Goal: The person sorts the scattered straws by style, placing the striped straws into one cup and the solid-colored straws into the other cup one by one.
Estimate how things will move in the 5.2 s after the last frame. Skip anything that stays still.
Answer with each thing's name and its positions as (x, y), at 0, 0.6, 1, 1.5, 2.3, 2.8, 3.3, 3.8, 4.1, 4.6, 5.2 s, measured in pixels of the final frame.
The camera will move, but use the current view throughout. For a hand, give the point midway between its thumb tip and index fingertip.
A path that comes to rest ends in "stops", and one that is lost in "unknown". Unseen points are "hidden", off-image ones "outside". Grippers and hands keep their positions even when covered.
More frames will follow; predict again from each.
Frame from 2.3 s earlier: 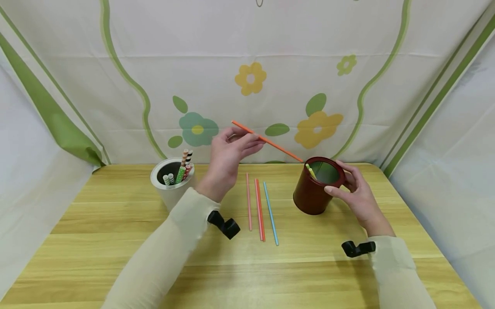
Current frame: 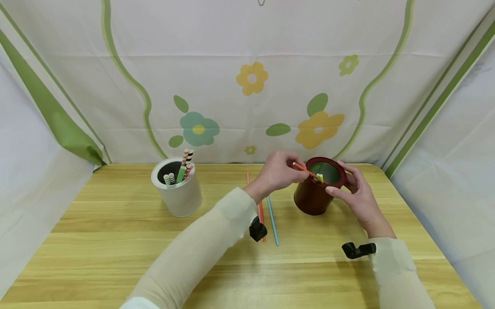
pink straw: (248, 179) (248, 179) (248, 179) (248, 179) (248, 179) (248, 179) (248, 179) (248, 179) (248, 179) (251, 202) (247, 201)
left hand: (307, 176) (312, 178) (311, 179) (305, 177) (270, 186) (262, 189) (256, 190) (249, 191) stops

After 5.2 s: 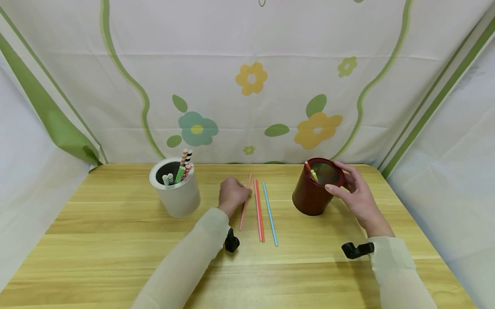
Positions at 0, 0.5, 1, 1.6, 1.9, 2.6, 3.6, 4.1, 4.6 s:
pink straw: (246, 202) (246, 202) (248, 193) (257, 163) (257, 156) (259, 138) (284, 145) (298, 159) (305, 167)
left hand: (248, 195) (247, 193) (248, 182) (255, 155) (254, 146) (254, 133) (280, 142) (292, 154) (300, 167)

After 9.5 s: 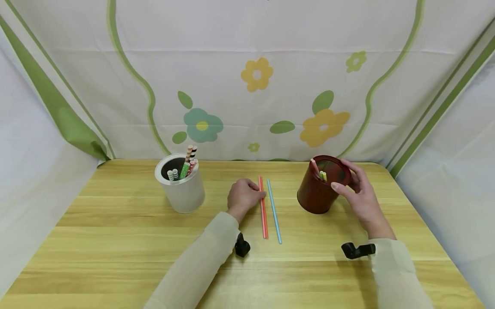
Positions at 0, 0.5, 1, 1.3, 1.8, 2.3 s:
pink straw: (262, 208) (262, 208) (260, 208) (259, 208) (255, 206) (266, 188)
left hand: (263, 195) (263, 197) (262, 196) (262, 196) (260, 190) (262, 169)

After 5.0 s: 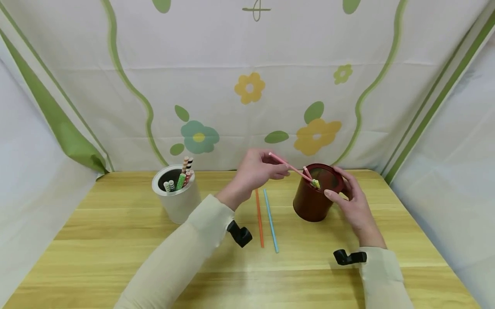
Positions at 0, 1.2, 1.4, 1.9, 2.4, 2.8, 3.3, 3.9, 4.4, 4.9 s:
pink straw: (296, 170) (306, 178) (307, 174) (308, 178) stops
left hand: (290, 168) (306, 181) (309, 180) (303, 183) (273, 194) (259, 201) (256, 204) (255, 200) (258, 201) (255, 203)

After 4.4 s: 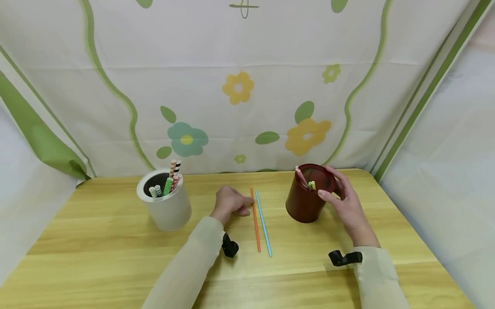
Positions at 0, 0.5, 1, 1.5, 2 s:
orange straw: (255, 220) (253, 226) (254, 225) (254, 217) (252, 179)
left hand: (250, 203) (247, 206) (246, 205) (242, 195) (234, 163)

